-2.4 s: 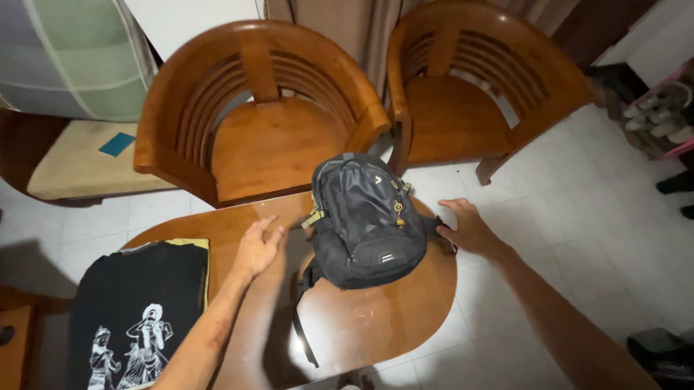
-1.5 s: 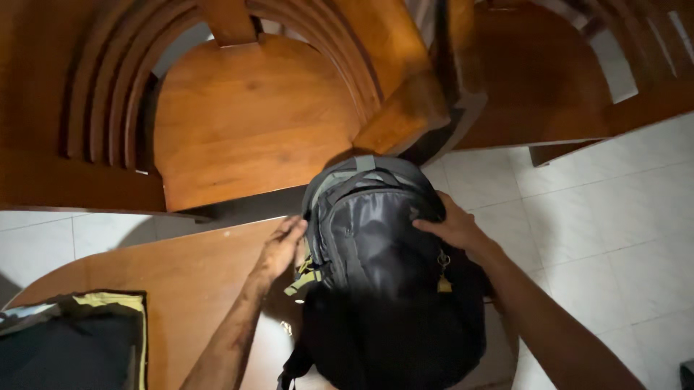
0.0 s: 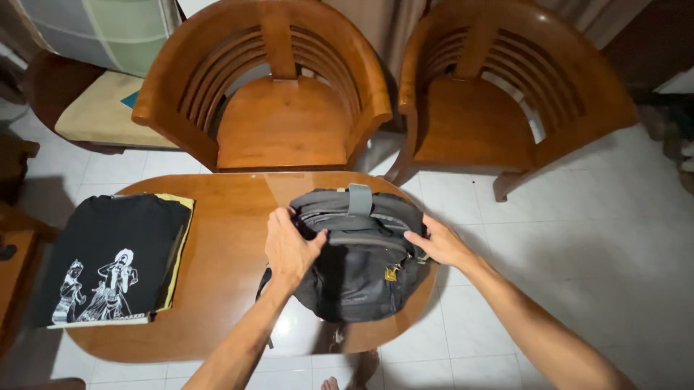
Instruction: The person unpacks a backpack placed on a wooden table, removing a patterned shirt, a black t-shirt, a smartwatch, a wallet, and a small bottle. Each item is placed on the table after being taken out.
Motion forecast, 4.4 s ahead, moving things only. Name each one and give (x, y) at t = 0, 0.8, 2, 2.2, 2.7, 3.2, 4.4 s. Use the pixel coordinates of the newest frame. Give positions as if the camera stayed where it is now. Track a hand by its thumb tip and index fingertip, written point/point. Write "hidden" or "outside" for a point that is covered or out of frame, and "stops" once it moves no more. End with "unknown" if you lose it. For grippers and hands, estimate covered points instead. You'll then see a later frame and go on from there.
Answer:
black and grey backpack: (358, 256) (364, 292) (358, 290) (356, 284) (359, 290) (351, 284) (346, 263)
left hand: (324, 231)/(292, 211) (329, 347)/(346, 334) (315, 329)/(311, 269) (318, 298)/(320, 264) (326, 291)/(328, 262) (417, 292)/(410, 286) (393, 256)/(384, 251)
right hand: (408, 236)/(410, 216) (423, 291)/(428, 261) (427, 303)/(420, 303) (395, 325)/(397, 310) (412, 299)/(409, 302) (418, 285)/(419, 286) (391, 269)/(393, 266)

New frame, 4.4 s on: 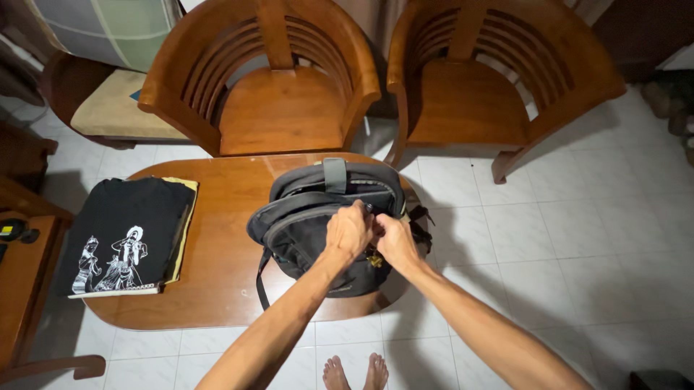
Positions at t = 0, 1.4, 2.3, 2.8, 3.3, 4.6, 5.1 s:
black and grey backpack: (329, 225) (331, 230) (336, 229) (344, 239) (351, 240) (338, 206) (331, 192)
black charger with coiled cable: hidden hidden hidden hidden hidden (402, 182) (375, 154)
left hand: (371, 215)/(363, 212) (275, 238)/(271, 248) (315, 253)/(306, 213) (297, 287)/(303, 237) (293, 276)/(302, 239) (301, 182)/(286, 174) (295, 152)/(290, 157)
right hand: (371, 230)/(374, 227) (332, 224)/(328, 213) (344, 283)/(346, 279) (342, 257)/(339, 248) (341, 258)/(341, 254) (411, 187)/(401, 184) (384, 162)/(380, 165)

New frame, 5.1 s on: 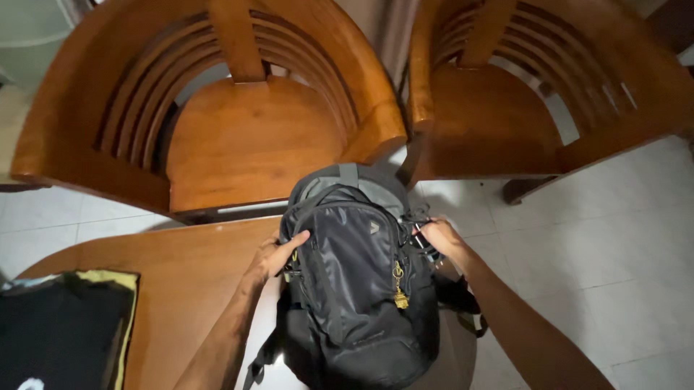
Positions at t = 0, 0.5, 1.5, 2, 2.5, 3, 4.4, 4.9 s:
black and grey backpack: (358, 280) (358, 280) (348, 259) (348, 259) (348, 259) (348, 259) (363, 283) (385, 319)
black charger with coiled cable: (423, 238) (426, 227) (238, 269) (176, 258) (177, 252) (192, 264) stops
left hand: (306, 236)/(296, 235) (303, 240)/(282, 228) (115, 325)/(106, 323) (81, 291)/(75, 289) (88, 283)/(83, 284) (159, 279)/(156, 276) (310, 261)/(292, 252) (312, 307)/(294, 282)
right hand: (421, 230)/(415, 233) (431, 225)/(423, 222) (246, 266)/(248, 260) (187, 256)/(187, 247) (185, 250)/(193, 233) (313, 245)/(315, 229) (402, 240)/(403, 229) (452, 262)/(445, 238)

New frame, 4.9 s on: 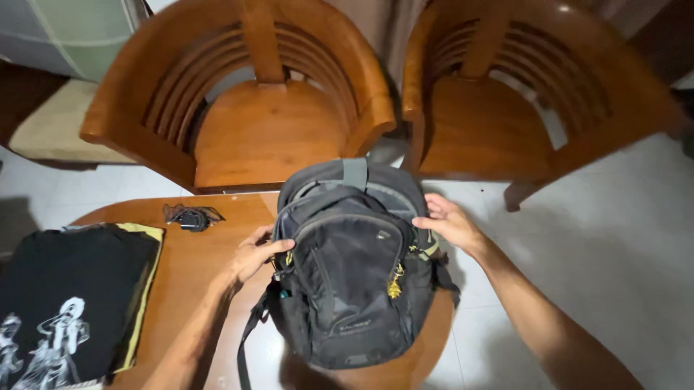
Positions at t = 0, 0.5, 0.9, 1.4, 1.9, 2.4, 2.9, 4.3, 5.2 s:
black and grey backpack: (352, 263) (381, 361) (380, 376) (377, 359) (372, 361) (374, 341) (372, 342) (358, 284) (345, 252)
smartwatch with tan strap: hidden hidden hidden hidden hidden hidden hidden (456, 233) (392, 200)
left hand: (291, 245)/(280, 231) (321, 341)/(281, 307) (329, 360)/(308, 357) outside/(342, 384) outside outside outside/(310, 388) (307, 271)/(288, 257) (301, 221)/(297, 224)
right hand: (415, 221)/(413, 203) (452, 315)/(464, 278) (429, 380)/(441, 378) outside outside (358, 346)/(358, 342) (347, 366)/(350, 352) (413, 269)/(444, 230) (387, 210)/(399, 203)

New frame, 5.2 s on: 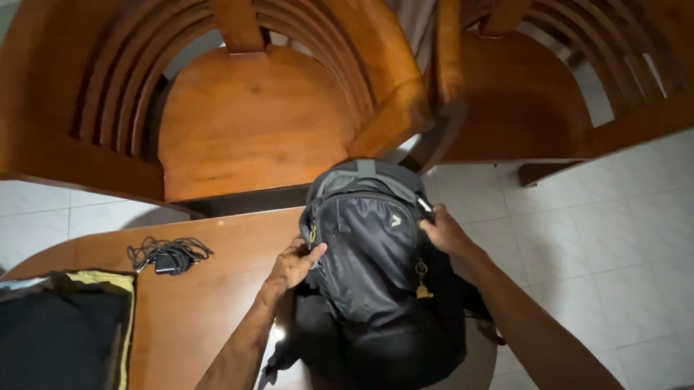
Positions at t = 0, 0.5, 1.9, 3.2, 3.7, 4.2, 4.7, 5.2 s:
black and grey backpack: (377, 276) (376, 275) (376, 275) (376, 275) (376, 275) (376, 275) (376, 275) (393, 280)
smartwatch with tan strap: (425, 207) (379, 231) (168, 332) (235, 294) (242, 292) stops
left hand: (324, 248)/(315, 246) (342, 262)/(335, 226) (150, 310)/(135, 286) (227, 300)/(229, 294) (211, 292)/(217, 284) (215, 267)/(229, 272) (266, 245)/(293, 249) (333, 241)/(313, 235)
right hand: (420, 221)/(432, 209) (381, 242)/(389, 229) (159, 329)/(171, 320) (233, 283)/(239, 265) (244, 294)/(250, 268) (372, 260)/(379, 239) (473, 218)/(472, 227) (423, 234)/(427, 220)

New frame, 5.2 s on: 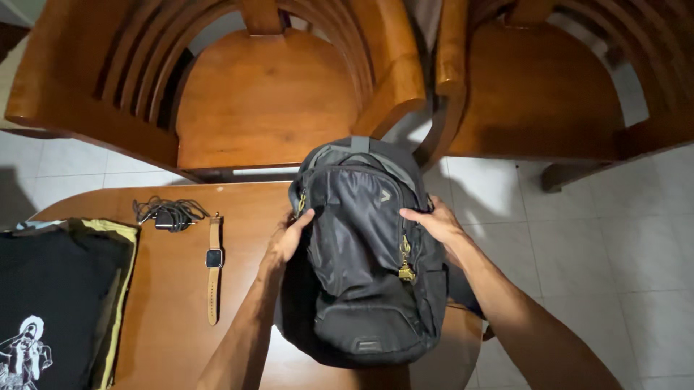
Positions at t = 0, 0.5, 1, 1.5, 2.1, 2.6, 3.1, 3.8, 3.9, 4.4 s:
black and grey backpack: (363, 255) (368, 285) outside outside outside outside outside outside outside outside
left hand: (312, 212)/(299, 207) (314, 265)/(296, 248) outside/(291, 380) outside outside outside outside outside outside outside
right hand: (402, 215)/(411, 204) (434, 256)/(435, 221) outside/(491, 321) outside outside outside outside/(368, 380) (364, 389)/(364, 373) outside/(362, 377) outside

